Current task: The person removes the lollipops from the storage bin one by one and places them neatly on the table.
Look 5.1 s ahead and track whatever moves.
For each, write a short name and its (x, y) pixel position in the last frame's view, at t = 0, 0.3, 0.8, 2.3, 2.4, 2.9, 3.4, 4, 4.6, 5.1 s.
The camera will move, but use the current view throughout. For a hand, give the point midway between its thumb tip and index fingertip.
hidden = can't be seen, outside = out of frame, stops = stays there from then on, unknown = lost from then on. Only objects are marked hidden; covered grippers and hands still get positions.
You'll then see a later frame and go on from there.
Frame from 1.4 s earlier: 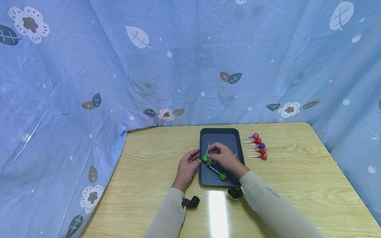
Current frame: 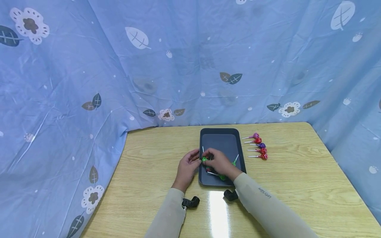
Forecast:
green lollipop: (204, 159) (206, 155) (209, 150) (219, 146) (220, 146) (224, 146) (230, 146) (239, 146) (247, 150) (256, 154)
right hand: (203, 160) (206, 155) (209, 152) (223, 146) (224, 145) (228, 146) (234, 146) (244, 147) (253, 150) (261, 154)

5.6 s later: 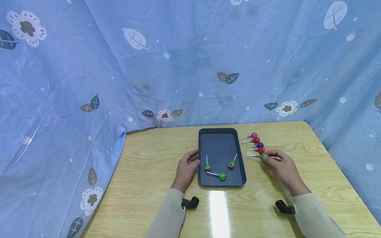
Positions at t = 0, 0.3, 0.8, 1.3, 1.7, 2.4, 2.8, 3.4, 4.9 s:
right hand: (266, 155) (267, 157) (268, 159) (267, 160) (267, 161) (269, 159) (271, 157) (270, 153) (239, 157)

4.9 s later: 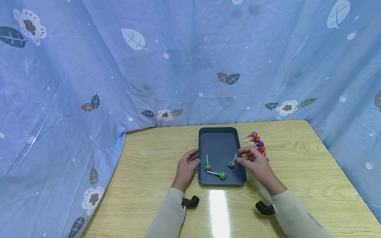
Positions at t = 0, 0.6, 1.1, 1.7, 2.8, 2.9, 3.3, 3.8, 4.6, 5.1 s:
right hand: (240, 156) (227, 159) (215, 161) (207, 164) (207, 167) (208, 167) (209, 167) (211, 164) (211, 161) (214, 160)

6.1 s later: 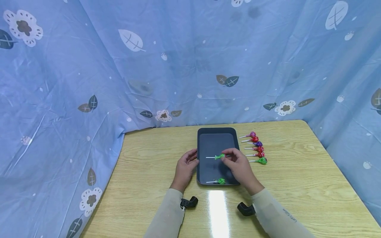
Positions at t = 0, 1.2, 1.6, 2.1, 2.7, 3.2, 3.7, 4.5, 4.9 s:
green and red lollipop: (219, 157) (234, 157) (242, 158) (250, 161) (258, 163) (261, 166) stops
right hand: (223, 156) (239, 156) (247, 157) (255, 160) (263, 161) (267, 165) (268, 165) stops

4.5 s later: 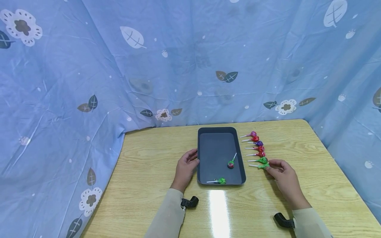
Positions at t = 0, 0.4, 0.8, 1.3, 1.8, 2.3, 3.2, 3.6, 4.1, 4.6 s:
green lollipop: (220, 181) (220, 181) (220, 181) (220, 181) (220, 181) (220, 181) (216, 180) (214, 180) (215, 178) (219, 172)
right hand: (270, 165) (271, 163) (269, 159) (259, 160) (243, 162) (228, 167) (216, 177) (216, 181) (217, 178) (219, 174)

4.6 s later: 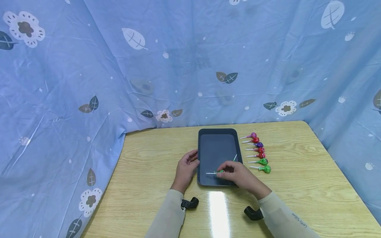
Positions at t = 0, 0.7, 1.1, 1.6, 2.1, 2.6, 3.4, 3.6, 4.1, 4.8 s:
green lollipop: (219, 173) (222, 166) (226, 165) (231, 164) (236, 165) (244, 165) (257, 167) (259, 168) (265, 172) (265, 175)
right hand: (219, 175) (224, 169) (229, 167) (234, 165) (239, 166) (248, 167) (262, 167) (264, 168) (269, 172) (272, 172)

